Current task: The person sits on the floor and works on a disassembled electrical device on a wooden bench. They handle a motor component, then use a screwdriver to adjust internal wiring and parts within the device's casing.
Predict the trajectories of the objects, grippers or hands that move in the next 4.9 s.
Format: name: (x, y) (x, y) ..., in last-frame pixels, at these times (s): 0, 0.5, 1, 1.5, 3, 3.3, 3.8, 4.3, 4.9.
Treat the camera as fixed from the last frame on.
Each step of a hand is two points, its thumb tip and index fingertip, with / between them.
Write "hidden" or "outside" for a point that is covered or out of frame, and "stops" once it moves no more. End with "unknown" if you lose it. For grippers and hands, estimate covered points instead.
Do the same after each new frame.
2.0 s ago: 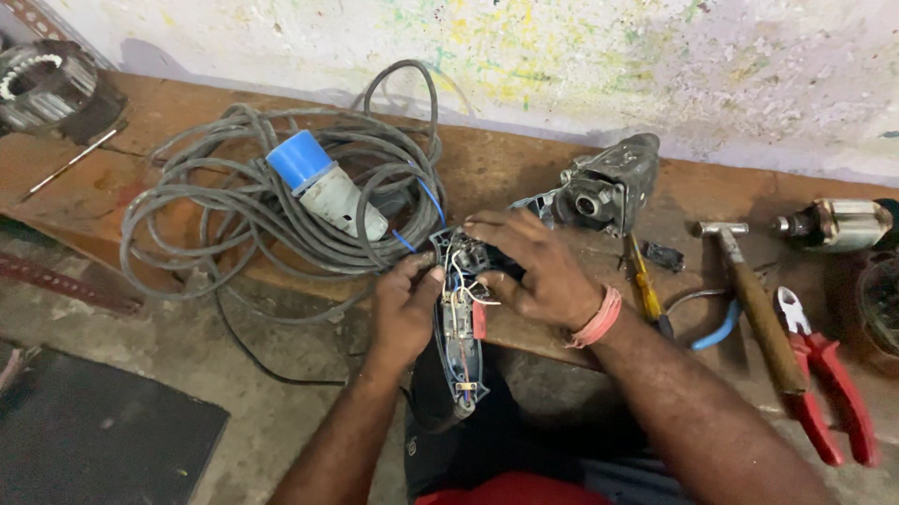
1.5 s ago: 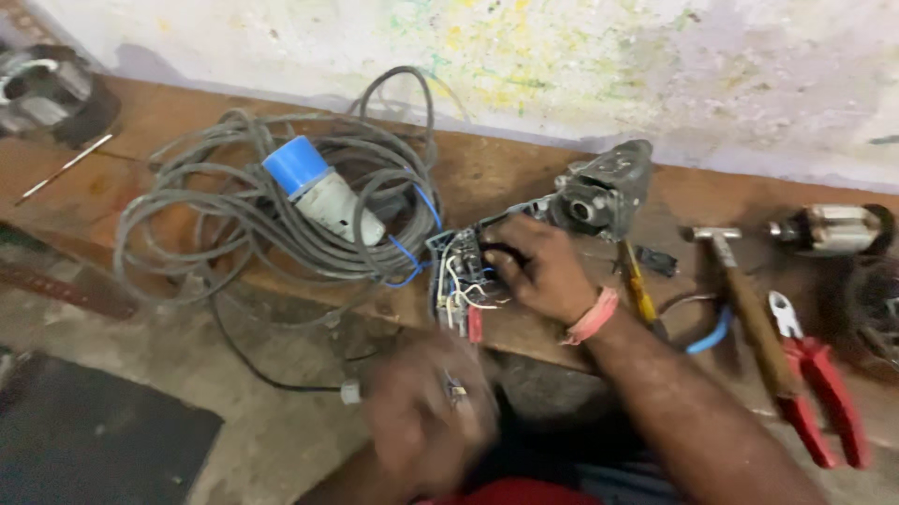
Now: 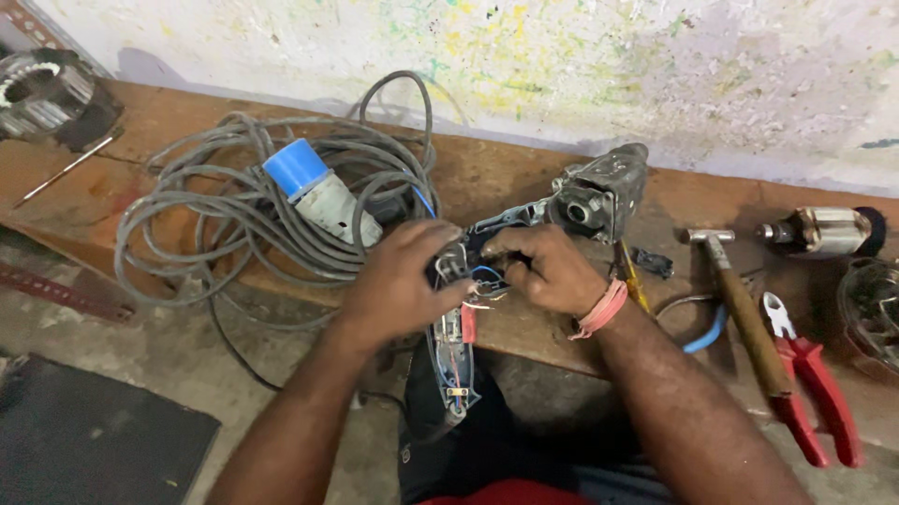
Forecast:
small wired brush holder: (449, 265) (430, 269) stops
left hand: (467, 287)/(456, 230) (433, 287)/(426, 240) (434, 292)/(430, 248) (435, 290)/(435, 250) stops
right hand: (514, 268)/(488, 254) (488, 294)/(477, 260) (479, 294)/(467, 275) (479, 297)/(467, 273) (492, 310)/(485, 292) (493, 287)/(477, 282) (494, 301)/(467, 287) (486, 303)/(465, 284) (495, 283)/(464, 276)

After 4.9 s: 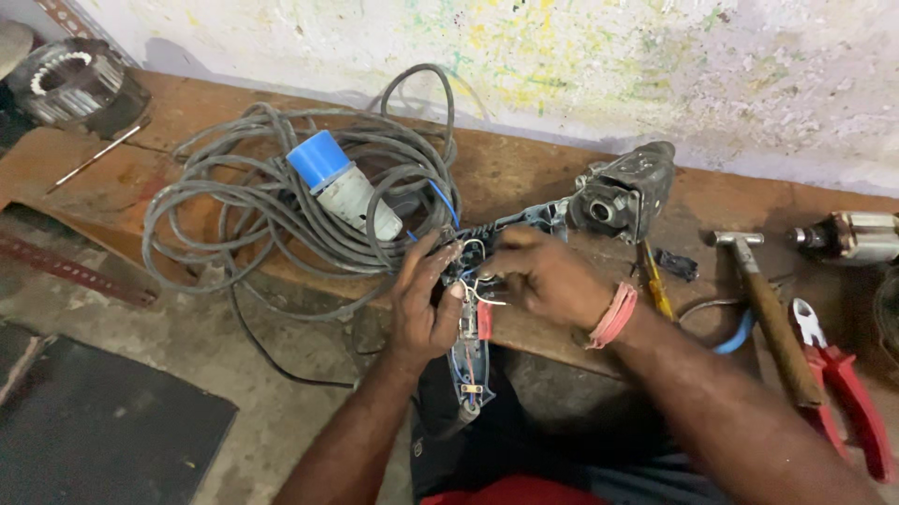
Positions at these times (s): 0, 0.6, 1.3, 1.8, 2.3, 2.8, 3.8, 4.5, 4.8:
small wired brush holder: (451, 267) (450, 260) (444, 264) (443, 268) (445, 269) (450, 271) (433, 280) hidden hidden
left hand: (457, 285)/(454, 246) (468, 285)/(440, 235) (449, 286)/(434, 239) (452, 284)/(442, 244) (453, 286)/(444, 241) (464, 285)/(458, 243) (483, 349)/(441, 274) (474, 346)/(450, 277) (474, 341)/(450, 276)
right hand: (511, 280)/(481, 272) (499, 270)/(501, 258) (513, 267)/(498, 251) (498, 286)/(489, 272) (512, 294)/(479, 279) (513, 297)/(488, 279) (507, 299)/(497, 279) (501, 280)/(500, 264) (501, 279)/(497, 264)

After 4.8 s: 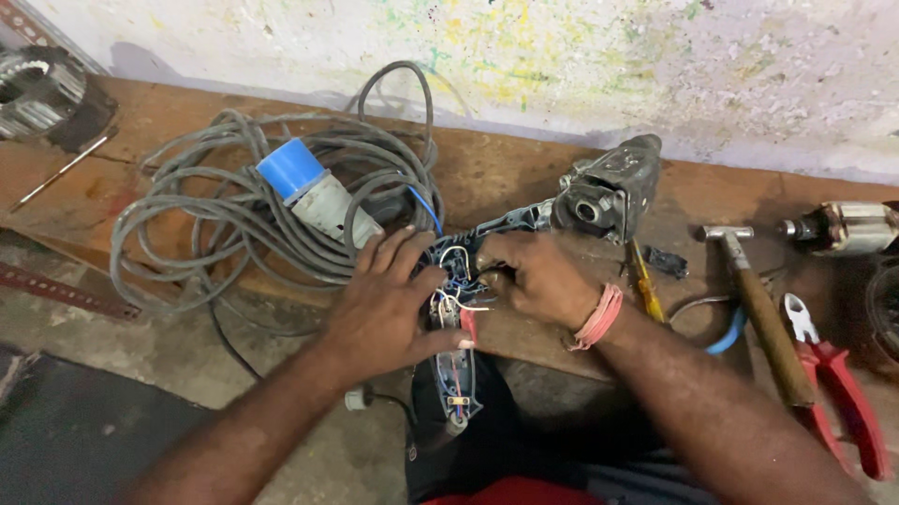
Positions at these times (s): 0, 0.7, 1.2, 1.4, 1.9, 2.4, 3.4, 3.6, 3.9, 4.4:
left hand: (465, 345)/(438, 279) (462, 342)/(442, 266) (465, 340)/(437, 270) (464, 339)/(442, 275) (465, 342)/(444, 275) (465, 340)/(449, 274) (465, 342)/(444, 271) (463, 339)/(446, 275) (462, 338)/(453, 267) (469, 340)/(453, 279)
right hand: (490, 280)/(485, 265) (483, 291)/(478, 282) (481, 282)/(475, 277) (493, 283)/(480, 277) (508, 273)/(484, 271) (478, 299)/(466, 277) (468, 283)/(459, 273) (472, 294)/(464, 283) (469, 287)/(465, 278) (482, 282)/(461, 277)

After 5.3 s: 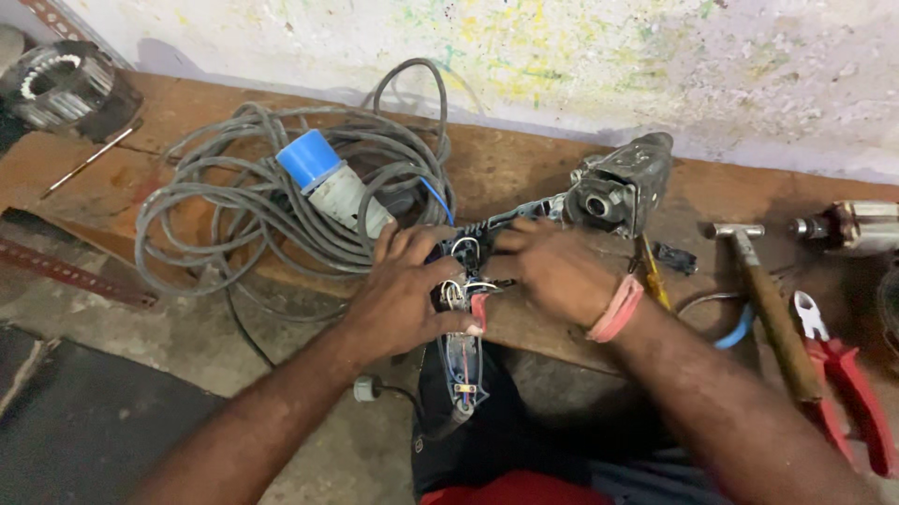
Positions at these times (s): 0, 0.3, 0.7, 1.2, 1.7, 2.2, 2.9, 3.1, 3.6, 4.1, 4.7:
small wired brush holder: hidden hidden (423, 272) (420, 279) (417, 287) (417, 287) (417, 287) (417, 287) (417, 287) (417, 287) (440, 265)
left hand: (474, 333)/(458, 280) (474, 329)/(458, 271) (436, 298)/(399, 252) (445, 252)/(439, 227) (460, 240)/(445, 239) (463, 243)/(437, 243) (455, 249)/(451, 250) (457, 256)/(467, 241) (457, 265)/(468, 232) (418, 305)/(381, 258) (432, 278)/(431, 248)
right hand: (505, 296)/(487, 278) (507, 288)/(484, 275) (508, 288)/(484, 270) (506, 284)/(489, 271) (506, 290)/(479, 269) (501, 277)/(470, 242) (488, 272)/(472, 243) (488, 271)/(475, 246) (484, 270)/(481, 257) (490, 271)/(489, 262) (499, 268)/(490, 258)

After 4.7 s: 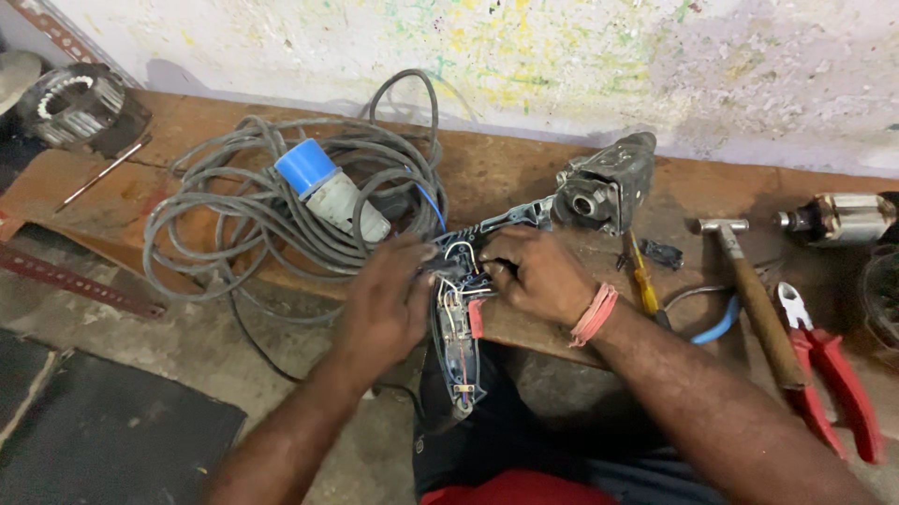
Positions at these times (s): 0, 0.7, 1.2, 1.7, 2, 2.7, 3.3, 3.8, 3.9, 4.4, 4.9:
small wired brush holder: (435, 267) (454, 260) (454, 260) (461, 258) (464, 252) (481, 252) (490, 255) (488, 257) (486, 256) stops
left hand: (428, 280)/(426, 250) (460, 271)/(460, 236) (460, 272)/(455, 235) (465, 274)/(463, 235) (467, 272)/(435, 217) (445, 255)/(444, 252) (450, 262)/(449, 252) (450, 262)/(446, 252) (448, 261)/(448, 252) (453, 259)/(452, 253) (494, 258)/(456, 255)
right hand: (494, 270)/(486, 260) (502, 269)/(479, 250) (503, 273)/(482, 254) (489, 277)/(481, 225) (486, 284)/(475, 220) (491, 270)/(482, 234) (507, 268)/(501, 243) (505, 269)/(493, 246) (502, 270)/(490, 249) (495, 273)/(480, 247) (502, 263)/(489, 220)

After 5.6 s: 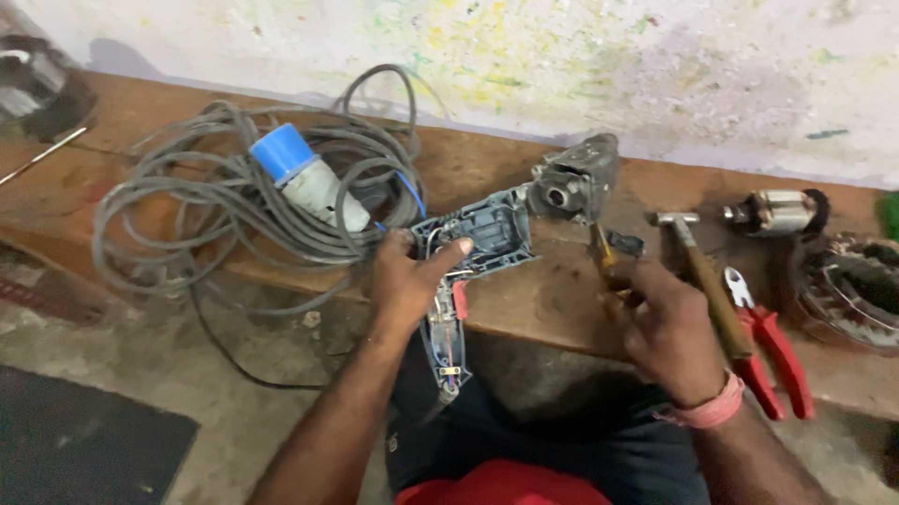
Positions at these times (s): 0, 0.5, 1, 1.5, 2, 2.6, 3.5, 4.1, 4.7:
right hand: (606, 295)/(610, 267) (559, 278)/(568, 261) (559, 275)/(552, 256) (546, 264)/(552, 256) (526, 270)/(525, 256) (496, 268)/(496, 261) (489, 277)/(485, 264) (480, 271)/(488, 266) (475, 272)/(481, 258)

